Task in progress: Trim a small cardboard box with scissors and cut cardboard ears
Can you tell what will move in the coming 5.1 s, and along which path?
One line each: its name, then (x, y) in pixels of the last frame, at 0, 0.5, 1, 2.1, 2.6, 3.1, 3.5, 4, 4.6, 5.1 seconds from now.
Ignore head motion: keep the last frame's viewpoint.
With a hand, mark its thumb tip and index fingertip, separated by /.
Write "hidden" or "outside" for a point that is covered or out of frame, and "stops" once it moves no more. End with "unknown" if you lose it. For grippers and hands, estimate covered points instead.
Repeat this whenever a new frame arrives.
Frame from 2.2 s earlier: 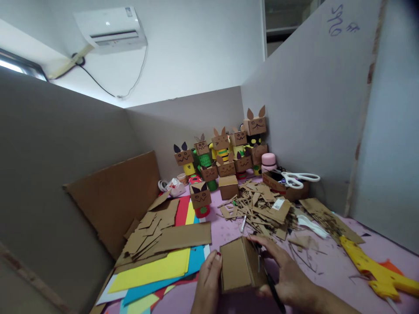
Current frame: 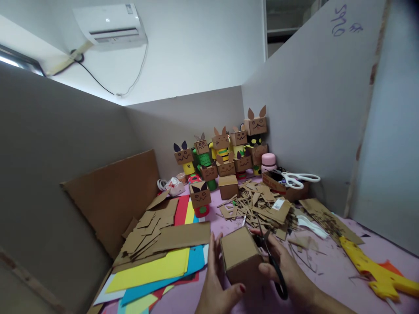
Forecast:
small cardboard box: (242, 258) (217, 247) (218, 247) (222, 248) (222, 249) (225, 249) (225, 250) (226, 250) (229, 251) (230, 252)
black-handled scissors: (272, 260) (253, 273) (247, 278) (246, 280) (247, 280) (246, 278) (248, 280) (247, 278) stops
left hand: (237, 285)/(216, 236) (223, 258)/(198, 241) (223, 263)/(200, 241) (228, 267)/(203, 243) (230, 263)/(205, 242) (227, 267)/(207, 241) (230, 264)/(209, 243) (228, 265)/(210, 241) (229, 271)/(211, 243) (229, 268)/(214, 243)
right hand: (264, 269)/(250, 232) (254, 288)/(245, 264) (257, 293)/(240, 266) (256, 296)/(245, 273) (259, 293)/(248, 276) (255, 298)/(246, 273) (255, 297)/(252, 280) (250, 302)/(246, 272) (251, 300)/(254, 282) (251, 298)/(251, 278)

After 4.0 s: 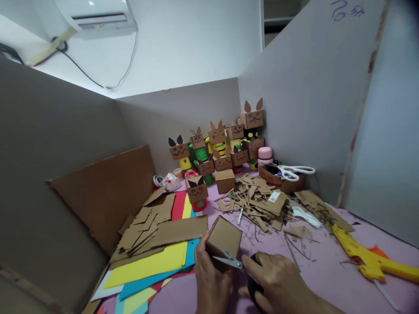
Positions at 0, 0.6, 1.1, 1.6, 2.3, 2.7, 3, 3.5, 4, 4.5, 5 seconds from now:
small cardboard box: (223, 242) (226, 244) (227, 245) (228, 245) (231, 246) (231, 246) (233, 246) (234, 247) (236, 247) stops
left hand: (225, 257)/(207, 235) (226, 262)/(208, 237) (225, 260)/(210, 236) (226, 263)/(211, 236) (229, 264)/(215, 237) (229, 263)/(214, 237) (230, 268)/(215, 237) (237, 262)/(217, 238) (236, 260)/(218, 237) (239, 262)/(218, 238) (236, 264)/(222, 239)
right hand: (246, 291)/(242, 263) (248, 288)/(250, 272) (247, 287)/(247, 268) (247, 284)/(250, 272) (252, 284)/(250, 272) (249, 280)/(249, 267) (246, 287)/(245, 261) (249, 280)/(248, 270) (247, 284)/(245, 265) (254, 277)/(250, 272) (241, 285)/(246, 267)

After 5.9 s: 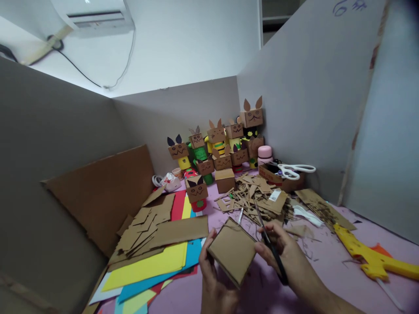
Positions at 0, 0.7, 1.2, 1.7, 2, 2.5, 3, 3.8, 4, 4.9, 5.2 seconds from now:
small cardboard box: (232, 252) (226, 248) (216, 234) (214, 233) (230, 251) (236, 248) (238, 252) (245, 260) (239, 251) (249, 258) (252, 261)
black-handled scissors: (270, 247) (268, 259) (267, 248) (265, 247) (268, 248) (267, 262) (269, 245) (265, 247) (264, 254) (269, 246) (267, 243)
left hand: (239, 264)/(209, 238) (234, 262)/(203, 238) (213, 256)/(224, 237) (208, 252)/(207, 229) (235, 262)/(207, 236) (222, 260)/(211, 232) (215, 258)/(218, 240) (237, 270)/(228, 240) (240, 269)/(218, 236) (244, 293)/(231, 235) (240, 270)/(238, 244)
right hand: (252, 245)/(258, 238) (252, 255)/(254, 236) (254, 246)/(258, 230) (251, 249)/(254, 232) (250, 254)/(255, 226) (251, 262)/(255, 228) (253, 240)/(255, 227) (250, 247)/(252, 227) (248, 251)/(251, 228) (252, 241)/(253, 226) (250, 240)/(252, 227)

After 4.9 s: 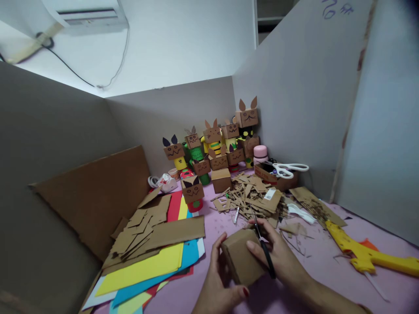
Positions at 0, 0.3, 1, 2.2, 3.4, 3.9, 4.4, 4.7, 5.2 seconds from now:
small cardboard box: (244, 257) (247, 260) (228, 251) (239, 265) (232, 263) (231, 262) (232, 262) (233, 261) (241, 274)
black-handled scissors: (263, 244) (261, 242) (269, 239) (264, 249) (257, 245) (257, 243) (261, 236) (266, 252) (266, 232)
left hand: (239, 292)/(226, 234) (235, 270)/(233, 244) (233, 268)/(207, 239) (244, 285)/(220, 230) (242, 287)/(225, 240) (243, 286)/(225, 239) unknown
right hand: (247, 240)/(248, 226) (245, 239)/(247, 226) (249, 238)/(252, 220) (250, 259)/(243, 246) (254, 260)/(250, 248) (254, 259)/(251, 247) (256, 256)/(250, 234) (261, 247)/(254, 245) (248, 247)/(249, 253)

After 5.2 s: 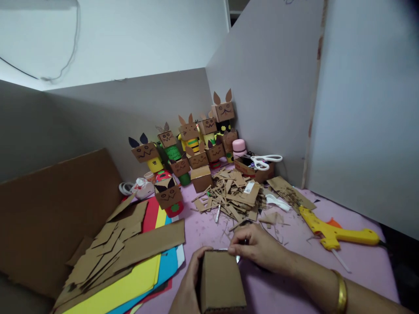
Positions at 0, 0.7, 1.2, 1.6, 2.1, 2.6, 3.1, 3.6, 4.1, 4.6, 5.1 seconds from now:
small cardboard box: (222, 282) (224, 284) (226, 284) (226, 285) (227, 285) (225, 283) (223, 280) (221, 279) (224, 279) (219, 274) (206, 263)
left hand: outside/(210, 252) (232, 313)/(214, 253) (235, 312)/(215, 254) (226, 307)/(216, 254) (225, 310)/(217, 255) (233, 310)/(215, 253) (230, 307)/(209, 251) (231, 308)/(209, 251) (230, 304)/(209, 250) (230, 301)/(206, 248) (219, 279)/(195, 242)
right hand: (228, 251)/(229, 257) (236, 252)/(238, 262) (240, 255)/(237, 262) (236, 255)/(232, 262) (235, 258)/(231, 260) (239, 253)/(234, 261) (235, 252)/(231, 258) (235, 246)/(229, 252) (235, 252)/(229, 256) (231, 237)/(229, 241) (244, 235)/(238, 234)

